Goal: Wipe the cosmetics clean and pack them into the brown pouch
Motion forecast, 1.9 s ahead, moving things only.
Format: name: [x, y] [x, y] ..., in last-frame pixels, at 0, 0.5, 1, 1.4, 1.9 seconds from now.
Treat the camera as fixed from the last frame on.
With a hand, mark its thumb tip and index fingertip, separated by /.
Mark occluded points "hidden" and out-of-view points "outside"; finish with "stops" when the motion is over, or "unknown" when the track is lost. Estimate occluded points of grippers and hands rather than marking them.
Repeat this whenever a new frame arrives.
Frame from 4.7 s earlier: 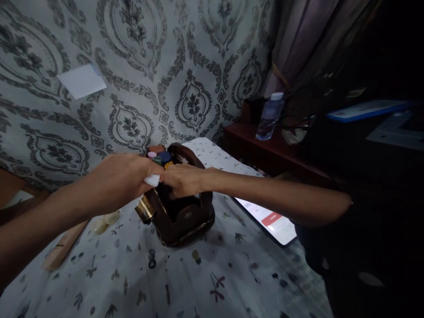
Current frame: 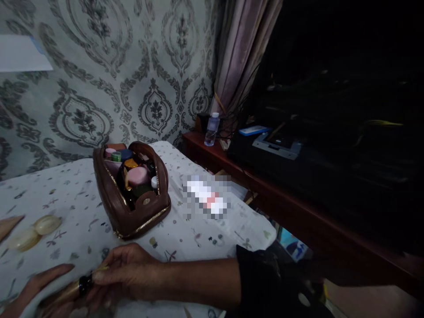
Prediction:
white wipe: hidden hidden [52, 301] [53, 288] [83, 299]
gold cosmetic bottle: [74, 289] [90, 278] [87, 277] [95, 271] [90, 299]
right hand: [93, 283]/[95, 281] [92, 276]/[102, 267] [81, 287]/[83, 263] [87, 266]/[93, 268] [80, 285]/[89, 300]

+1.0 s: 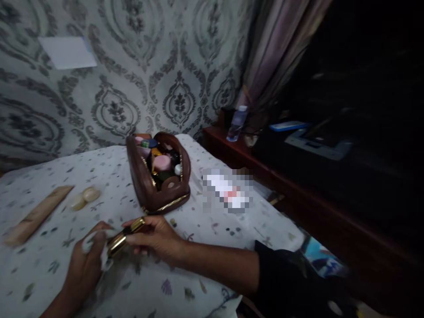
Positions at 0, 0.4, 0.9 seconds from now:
white wipe: [99, 249] [101, 239] [121, 253]
gold cosmetic bottle: [125, 237] [130, 233] [127, 254]
left hand: [106, 228]/[112, 240] [110, 231]/[107, 221] [138, 257]/[141, 224]
right hand: [123, 241]/[119, 227] [126, 227]/[127, 232] [122, 240]/[125, 255]

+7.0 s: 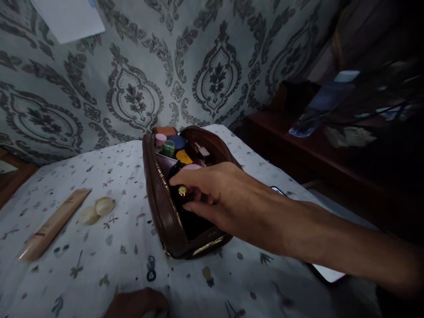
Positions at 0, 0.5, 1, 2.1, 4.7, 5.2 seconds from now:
gold cosmetic bottle: [183, 192] [179, 189] [179, 189] [180, 194] [182, 205] [186, 208]
right hand: [191, 201]/[172, 194] [214, 234]/[214, 249] [206, 251]/[210, 255] [184, 203]/[174, 196] [190, 208]/[212, 229] [206, 222]/[212, 250]

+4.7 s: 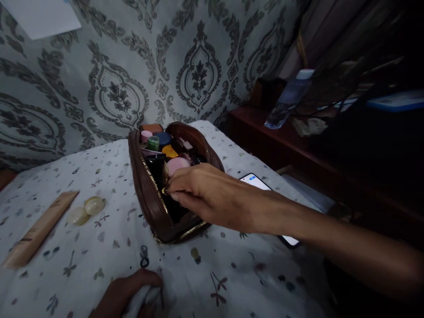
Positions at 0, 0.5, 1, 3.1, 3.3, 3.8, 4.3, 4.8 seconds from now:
white wipe: hidden hidden [140, 300] hidden [95, 213] [92, 291] [93, 301] outside
small cream jar: [94, 206] [94, 206] [94, 206] hidden hidden hidden hidden [106, 286]
right hand: [174, 193]/[192, 207] [185, 199]/[190, 221] [167, 203]/[174, 219] unknown

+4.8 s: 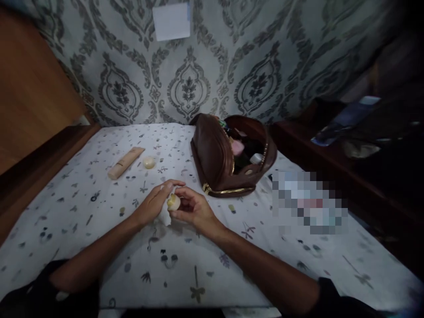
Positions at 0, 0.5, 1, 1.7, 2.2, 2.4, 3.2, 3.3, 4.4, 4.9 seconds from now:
white wipe: [164, 214] [173, 210] [172, 208] [168, 213] [166, 208] [165, 211] [170, 208] [169, 208] [185, 195] [218, 189]
small cream jar: [174, 203] [178, 197] [176, 198] [174, 199] [173, 202] [172, 206] [176, 199] [175, 200] [232, 169] [263, 141]
left hand: [175, 179]/[186, 185] [182, 200]/[186, 183] [181, 197]/[183, 183] [182, 210]/[179, 197] [179, 214]/[170, 204] [169, 190]/[166, 207] [186, 210]/[176, 203] [186, 212]/[175, 205] [196, 192]/[198, 189] [204, 174]/[234, 166]
right hand: [169, 215]/[172, 195] [173, 207]/[176, 194] [175, 207]/[177, 191] [179, 191]/[175, 196] [172, 204]/[173, 201] [174, 203]/[172, 195] [175, 199]/[171, 189] [173, 202]/[172, 194] [234, 177]/[236, 161] [261, 150]/[263, 132]

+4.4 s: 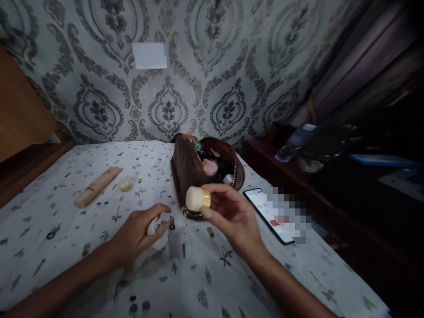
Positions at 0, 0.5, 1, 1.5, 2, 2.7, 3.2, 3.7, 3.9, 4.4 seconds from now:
white wipe: [158, 224] [192, 215] [193, 215] [191, 231] [189, 239] [182, 242] [178, 238] stops
small cream jar: [197, 200] [227, 168] [216, 176] hidden hidden [208, 189] stops
left hand: [169, 220]/[172, 216] [179, 199]/[207, 189] [179, 200]/[209, 191] [182, 212]/[202, 205] [181, 221]/[196, 220] [178, 231]/[189, 227] [182, 236]/[187, 229] [181, 227]/[189, 227] [182, 225]/[191, 226] [177, 227]/[190, 227]
right hand: [199, 208]/[203, 190] [228, 175]/[227, 159] [214, 179]/[218, 181] [211, 191]/[208, 190] [208, 191]/[205, 189] [223, 186]/[219, 190] [225, 208]/[226, 211] [228, 206]/[219, 207] [238, 203]/[226, 207] [236, 200]/[223, 196]

